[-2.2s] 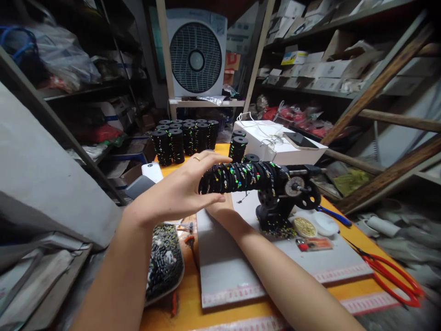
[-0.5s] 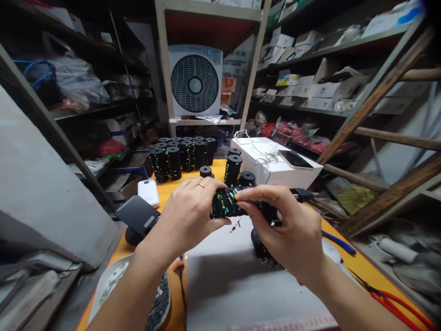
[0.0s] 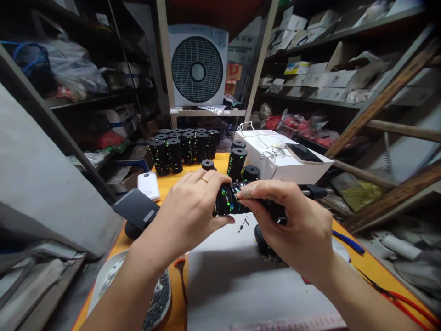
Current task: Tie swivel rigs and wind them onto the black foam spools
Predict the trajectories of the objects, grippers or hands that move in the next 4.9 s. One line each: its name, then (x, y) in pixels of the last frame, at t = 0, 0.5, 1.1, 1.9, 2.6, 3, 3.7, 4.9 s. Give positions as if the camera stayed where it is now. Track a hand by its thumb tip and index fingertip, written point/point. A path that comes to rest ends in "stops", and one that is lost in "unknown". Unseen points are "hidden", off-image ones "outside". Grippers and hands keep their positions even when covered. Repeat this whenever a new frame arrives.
left hand: (227, 214)/(228, 183) (227, 213)/(230, 190) (225, 213)/(229, 190) (225, 209)/(230, 187) (233, 213)/(237, 188) (230, 212)/(237, 188) (231, 212)/(239, 188) (232, 212)/(234, 190)
right hand: (250, 200)/(250, 198) (256, 209)/(242, 211) (257, 210)/(242, 216) (271, 247)/(235, 227) (292, 266)/(289, 272) (283, 271)/(279, 278) (283, 215)/(276, 217) (255, 214)/(243, 209)

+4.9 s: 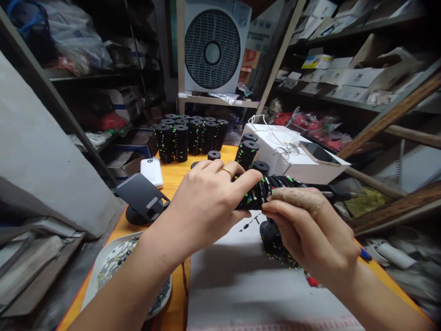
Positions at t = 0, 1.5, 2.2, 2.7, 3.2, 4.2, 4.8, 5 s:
left hand: (247, 207)/(252, 182) (255, 211)/(266, 171) (280, 216)/(291, 168) (280, 212)/(291, 177) (279, 211)/(291, 185) (277, 212)/(296, 174) (265, 209)/(273, 173) (266, 207)/(274, 173)
right hand: (274, 211)/(263, 204) (285, 265)/(279, 272) (335, 191)/(332, 189) (325, 200)/(318, 200) (315, 206)/(312, 201) (301, 274)/(299, 277) (336, 223)/(338, 223) (317, 197)/(319, 196)

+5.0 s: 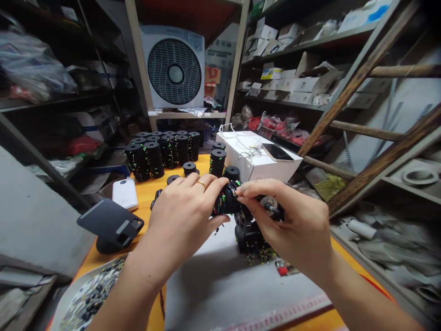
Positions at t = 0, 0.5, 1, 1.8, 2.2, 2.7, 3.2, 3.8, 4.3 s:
left hand: (223, 213)/(225, 182) (223, 213)/(225, 183) (223, 214)/(224, 181) (225, 208)/(223, 184) (223, 210)/(222, 184) (219, 218)/(223, 184) (207, 218)/(213, 182) (211, 215)/(218, 187) (209, 215)/(215, 183)
right hand: (250, 199)/(247, 198) (246, 195)/(245, 197) (248, 194)/(244, 198) (243, 217)/(229, 215) (246, 227)/(227, 225) (263, 255)/(254, 261) (254, 262)/(251, 270) (236, 210)/(232, 216) (240, 211)/(232, 224)

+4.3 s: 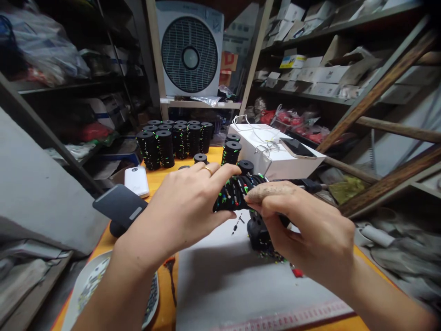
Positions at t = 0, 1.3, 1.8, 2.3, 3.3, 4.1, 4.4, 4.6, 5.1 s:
black foam spool wound with beaded rigs: (225, 193) (229, 193) (230, 193) (227, 192) (225, 193) (216, 195) stops
left hand: (229, 209)/(237, 175) (228, 208)/(235, 172) (229, 207)/(234, 174) (248, 209)/(259, 179) (190, 216)/(208, 175) (193, 217)/(209, 175) (192, 216)/(209, 179) (192, 216)/(208, 181) (188, 214)/(206, 179)
right hand: (269, 207)/(261, 221) (292, 258)/(273, 253) (265, 257)/(259, 258) (261, 263)/(256, 265) (276, 185)/(274, 184) (218, 177)/(215, 186) (213, 180)/(211, 190) (214, 179)/(210, 188) (210, 187)/(202, 197)

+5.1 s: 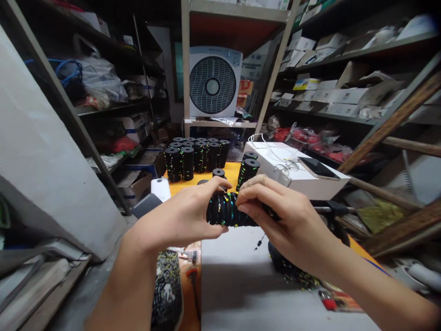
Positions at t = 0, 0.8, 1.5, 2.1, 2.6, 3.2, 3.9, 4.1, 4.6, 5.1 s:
left hand: (222, 225)/(238, 195) (223, 225)/(237, 192) (219, 231)/(222, 195) (220, 226)/(221, 198) (220, 229)/(220, 203) (218, 228)/(220, 202) (216, 225)/(220, 199) (227, 230)/(232, 191) (290, 232)/(296, 200) (287, 227)/(288, 194)
right hand: (246, 202)/(240, 210) (254, 227)/(231, 220) (299, 282)/(293, 287) (287, 279)/(284, 295) (232, 199)/(231, 206) (237, 205)/(230, 215) (243, 253)/(221, 233) (299, 306)/(264, 285) (314, 288)/(312, 297) (312, 284)/(304, 294)

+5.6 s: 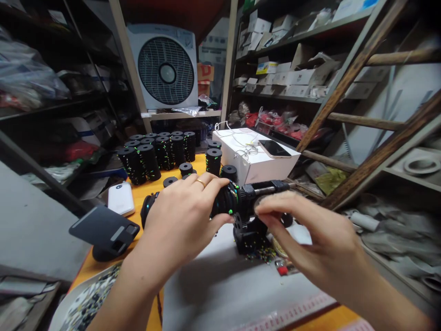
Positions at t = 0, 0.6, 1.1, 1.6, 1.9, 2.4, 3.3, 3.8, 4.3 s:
left hand: (227, 214)/(226, 184) (227, 212)/(226, 184) (226, 214)/(225, 186) (218, 207)/(224, 187) (222, 209)/(223, 186) (212, 187)/(207, 193) (194, 208)/(209, 186) (210, 230)/(214, 187) (206, 219)/(214, 185)
right hand: (269, 218)/(261, 216) (247, 187)/(239, 190) (251, 196)/(242, 201) (242, 215)/(233, 214) (256, 233)/(234, 220) (259, 261)/(256, 266) (251, 278)/(247, 288) (254, 271)/(247, 282) (238, 199)/(235, 202)

